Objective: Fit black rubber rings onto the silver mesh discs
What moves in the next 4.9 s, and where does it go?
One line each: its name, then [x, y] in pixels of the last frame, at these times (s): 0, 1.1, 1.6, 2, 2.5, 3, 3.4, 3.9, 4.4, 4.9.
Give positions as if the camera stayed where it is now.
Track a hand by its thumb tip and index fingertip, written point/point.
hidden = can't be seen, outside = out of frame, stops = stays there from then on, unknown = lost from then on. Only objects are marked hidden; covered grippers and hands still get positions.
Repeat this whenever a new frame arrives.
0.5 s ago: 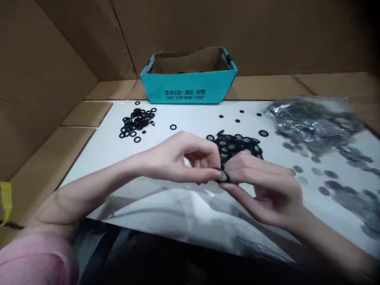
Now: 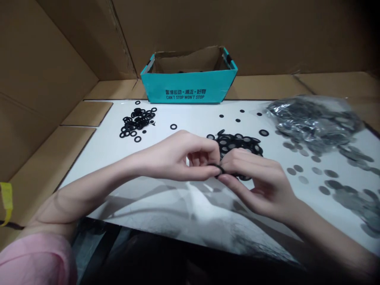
black rubber ring with mesh disc: [217, 169] [216, 170] [222, 159] [210, 169] [213, 167] [216, 161] [220, 161] [222, 164] [216, 161] [230, 155]
left hand: [220, 175]/[212, 175] [223, 180]/[213, 177] [228, 168]/[220, 165] [208, 177]/[204, 176] [214, 173]/[209, 176] [217, 167]/[213, 168] [228, 177]/[227, 157] [228, 177]/[220, 164] [215, 165]/[214, 162] [220, 161]/[214, 160]
right hand: [218, 176]/[222, 183] [222, 173]/[224, 182] [224, 164]/[228, 173] [215, 173]/[215, 178] [219, 169]/[222, 178] [220, 165]/[220, 171] [223, 160]/[223, 173] [224, 159]/[224, 178] [222, 155]/[216, 161] [214, 166]/[211, 159]

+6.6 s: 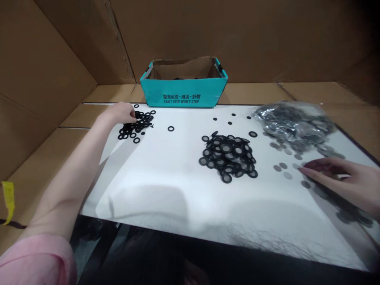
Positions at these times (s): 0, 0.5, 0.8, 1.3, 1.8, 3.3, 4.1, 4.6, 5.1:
black rubber ring: [136, 118] [174, 119] [204, 149] [210, 154] [212, 158] [213, 161] [210, 159] [210, 158] [214, 157]
silver mesh disc: hidden [286, 148] [212, 155] [214, 156] [213, 157] [213, 161] [210, 159] [210, 159] [214, 158]
left hand: [136, 121]/[134, 120] [171, 121]/[170, 120] [201, 151]/[198, 148] [210, 156]/[207, 156] [215, 162]/[209, 161] [216, 167]/[207, 166] [214, 167]/[208, 167] [214, 166]/[207, 166] [221, 166]/[212, 165]
right hand: [295, 167]/[306, 169] [278, 156]/[294, 144] [211, 157]/[222, 148] [213, 153]/[223, 148] [211, 158]/[214, 170] [215, 162]/[218, 173] [214, 162]/[215, 172] [214, 162]/[216, 170] [218, 162]/[222, 170]

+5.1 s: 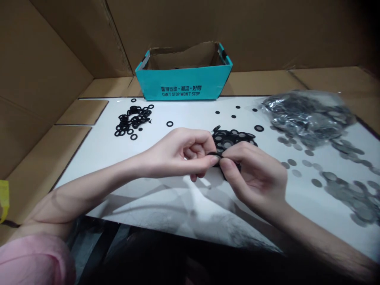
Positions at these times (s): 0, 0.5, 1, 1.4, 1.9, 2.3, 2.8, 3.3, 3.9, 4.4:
left hand: [222, 166]/[212, 164] [213, 163]/[207, 164] [211, 164]/[204, 164] [214, 166]/[207, 167] [227, 172]/[222, 152] [218, 157]/[215, 151] [225, 162]/[220, 148] [220, 162]/[222, 150] [210, 157]/[224, 148] [225, 164]/[222, 153]
right hand: [219, 161]/[223, 170] [216, 162]/[217, 168] [214, 163]/[217, 171] [218, 162]/[219, 170] [220, 149]/[221, 164] [220, 152]/[219, 161] [220, 149]/[220, 160] [220, 152]/[220, 164] [218, 155]/[216, 162] [221, 147]/[221, 164]

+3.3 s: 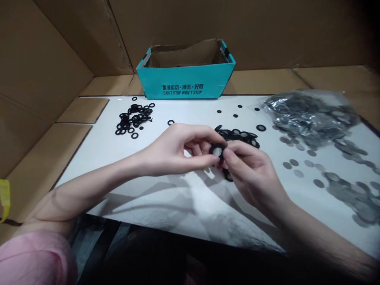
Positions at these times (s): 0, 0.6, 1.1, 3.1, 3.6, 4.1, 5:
black rubber ring: hidden hidden hidden hidden [127, 106] [155, 103] [210, 152]
left hand: [222, 162]/[224, 150] [211, 157]/[226, 148] [227, 164]/[224, 153] [134, 116]/[129, 113] [131, 110]/[128, 105] [158, 107]/[152, 104] [210, 160]/[206, 155]

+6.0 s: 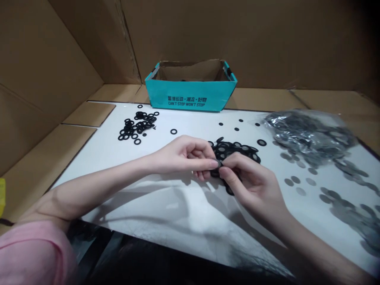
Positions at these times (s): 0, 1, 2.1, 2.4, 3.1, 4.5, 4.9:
black rubber ring: [218, 164] [203, 159] [211, 165] [213, 163] [215, 160] [218, 161] [212, 162]
silver mesh disc: [218, 164] [203, 159] [211, 165] [212, 163] [215, 161] [219, 161] [212, 162]
left hand: [221, 168]/[212, 168] [205, 167]/[198, 165] [215, 172]/[208, 172] [218, 172]/[210, 173] [221, 166]/[215, 167] [225, 172]/[219, 162] [213, 164]/[211, 164]
right hand: [220, 166]/[224, 179] [209, 162]/[210, 172] [216, 167]/[216, 179] [219, 165]/[220, 179] [222, 162]/[221, 172] [221, 156]/[225, 176] [209, 165]/[213, 169]

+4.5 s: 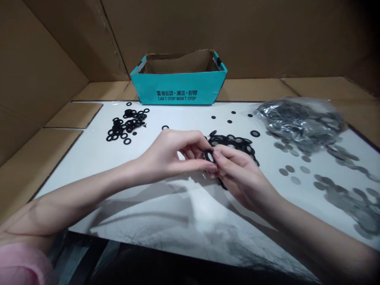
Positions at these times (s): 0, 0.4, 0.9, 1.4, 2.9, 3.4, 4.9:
black rubber ring: [210, 157] [204, 159] [234, 146] hidden hidden hidden hidden
silver mesh disc: [210, 157] [204, 159] [234, 146] hidden hidden hidden hidden
black rubber ring: hidden hidden hidden hidden hidden [203, 157] [211, 156]
silver mesh disc: hidden hidden hidden hidden [298, 151] [210, 161] [211, 156]
left hand: [217, 168]/[210, 157] [205, 160]/[203, 160] [158, 115]/[153, 112] [140, 116]/[135, 114] unknown
right hand: [212, 151]/[218, 172] [200, 162]/[206, 165] [232, 151]/[222, 138] [273, 145]/[268, 136] [295, 154]/[300, 146] [210, 164]/[224, 153] [212, 158]/[214, 172]

